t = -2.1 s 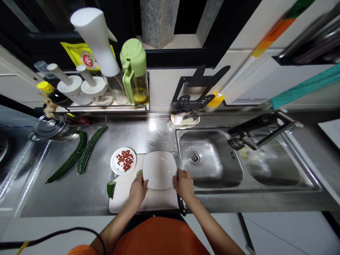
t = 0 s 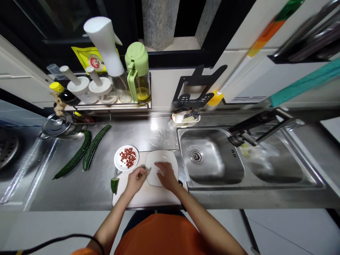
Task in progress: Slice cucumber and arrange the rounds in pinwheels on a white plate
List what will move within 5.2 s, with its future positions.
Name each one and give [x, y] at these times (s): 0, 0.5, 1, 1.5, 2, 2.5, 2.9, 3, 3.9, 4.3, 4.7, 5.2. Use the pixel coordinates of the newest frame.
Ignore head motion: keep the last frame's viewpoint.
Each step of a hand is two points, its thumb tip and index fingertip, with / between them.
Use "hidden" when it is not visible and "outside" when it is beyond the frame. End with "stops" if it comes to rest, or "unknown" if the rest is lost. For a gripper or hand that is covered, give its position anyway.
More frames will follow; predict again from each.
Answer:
thin cucumber slice: [148, 171] [153, 170] [157, 166] [160, 156] stops
left hand: [146, 174]/[146, 174] [150, 167]/[154, 169] [156, 166]/[156, 163] [157, 154]/[160, 154] [158, 152]/[160, 150] [157, 161]/[161, 155] [157, 162]/[161, 155] [157, 162]/[161, 155] [149, 162]/[152, 155] [139, 175]/[139, 170] [141, 173]/[142, 168] [141, 173]/[141, 174]
right hand: [160, 173]/[156, 164] [157, 172]/[154, 172] [162, 169]/[159, 169] [165, 160]/[163, 160] [164, 158]/[162, 159] [164, 166]/[160, 161] [164, 167]/[160, 161] [164, 168]/[160, 161] [165, 170]/[162, 163] [166, 178]/[162, 172] [166, 179]/[163, 173] [165, 179]/[161, 174]

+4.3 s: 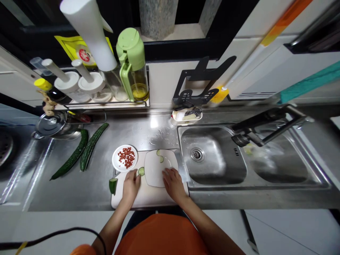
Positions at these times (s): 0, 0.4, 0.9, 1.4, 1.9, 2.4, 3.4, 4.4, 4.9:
thin cucumber slice: hidden [141, 171] [142, 172] [153, 175] [158, 171] [160, 161] [160, 156] stops
left hand: [138, 176]/[138, 170] [140, 174]/[140, 169] [140, 174]/[140, 175] [152, 175]/[151, 175] [156, 170]/[157, 168] [155, 163]/[156, 162] [156, 157]/[158, 157] [156, 160]/[158, 159] [139, 175]/[139, 170]
right hand: [166, 178]/[162, 172] [165, 180]/[162, 174] [165, 180]/[161, 175] [156, 173]/[154, 173] [161, 173]/[159, 173] [165, 160]/[164, 161] [163, 154]/[163, 154] [165, 157]/[163, 157] [168, 177]/[166, 177]

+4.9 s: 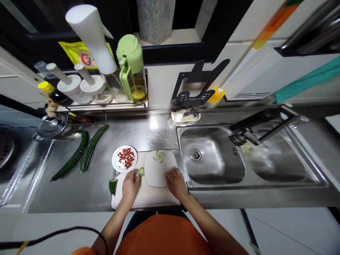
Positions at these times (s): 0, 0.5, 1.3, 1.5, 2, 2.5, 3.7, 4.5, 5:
thin cucumber slice: hidden [141, 171] [141, 171] [141, 171] [142, 172] [139, 173] [167, 169] [170, 166] [171, 168]
left hand: [139, 175]/[138, 171] [140, 174]/[140, 169] [140, 173]/[141, 169] [140, 172]/[141, 169] [139, 173]/[141, 173] [137, 176]/[138, 176] [164, 169]/[163, 169] [165, 168]/[165, 166] [166, 174]/[169, 171]
right hand: [168, 177]/[165, 177] [166, 181]/[163, 181] [165, 182]/[163, 183] [165, 182]/[163, 184] [161, 181]/[158, 180] [142, 173]/[141, 174] [173, 166]/[173, 166] [176, 164]/[176, 164] [174, 176]/[172, 167]

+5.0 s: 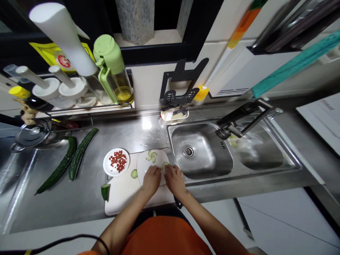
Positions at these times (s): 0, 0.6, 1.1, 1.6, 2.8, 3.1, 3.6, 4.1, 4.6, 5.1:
thin cucumber slice: hidden hidden hidden hidden [134, 174] [134, 174] [134, 174] [136, 176] [151, 180] [156, 177]
left hand: [159, 173]/[162, 170] [159, 174]/[162, 170] [144, 175]/[146, 168] [131, 178]/[130, 172] [131, 175]/[132, 173] [130, 175]/[131, 173] [129, 176]/[130, 175] [134, 180]/[134, 180] [148, 178]/[149, 180] [155, 176]/[155, 173]
right hand: [167, 174]/[165, 166] [166, 175]/[165, 165] [166, 176]/[165, 167] [161, 181]/[158, 173] [161, 185]/[158, 179] [160, 185]/[158, 179] [159, 185]/[156, 180] [154, 181]/[150, 174] [155, 180]/[153, 182] [159, 181]/[157, 181]

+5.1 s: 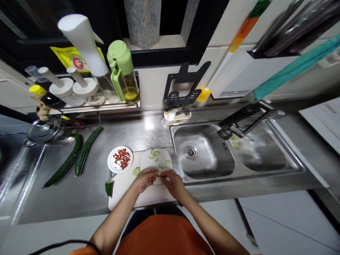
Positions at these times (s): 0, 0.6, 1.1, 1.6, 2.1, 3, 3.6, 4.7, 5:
thin cucumber slice: [159, 174] [164, 166] stops
thin cucumber slice: hidden hidden hidden hidden hidden [137, 171] [137, 171] [150, 175] [153, 176]
left hand: [158, 173]/[157, 171] [161, 164]/[163, 163] [163, 160]/[164, 160] [164, 159]/[164, 160] [164, 159]/[163, 161] [133, 174]/[131, 173] [134, 173]/[134, 174] [148, 177]/[149, 174] [149, 175]/[151, 173]
right hand: [162, 178]/[160, 177] [171, 171]/[167, 171] [170, 168]/[168, 168] [169, 167]/[168, 169] [169, 168]/[168, 169] [164, 178]/[162, 176] [162, 180]/[159, 179] [153, 176]/[152, 177] [155, 177]/[154, 177]

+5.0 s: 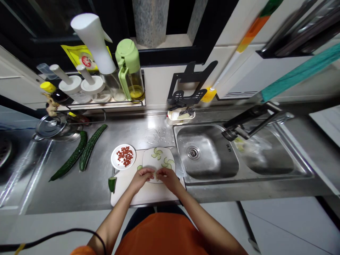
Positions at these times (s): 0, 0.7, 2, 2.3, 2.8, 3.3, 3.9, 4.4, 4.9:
thin cucumber slice: hidden hidden hidden hidden hidden [140, 168] [140, 169] [140, 169] [150, 172]
left hand: [151, 174]/[154, 172] [156, 169]/[158, 166] [156, 175]/[160, 173] [156, 175]/[160, 173] [156, 175]/[160, 173] [138, 172]/[138, 167] [139, 171]/[139, 167] [139, 170]/[139, 170] [149, 173]/[148, 173]
right hand: [158, 175]/[157, 176] [164, 177]/[161, 177] [165, 185]/[159, 180] [164, 185]/[159, 181] [165, 186]/[159, 181] [164, 183]/[160, 179] [164, 183]/[160, 180] [163, 182]/[159, 179] [153, 172]/[151, 170]

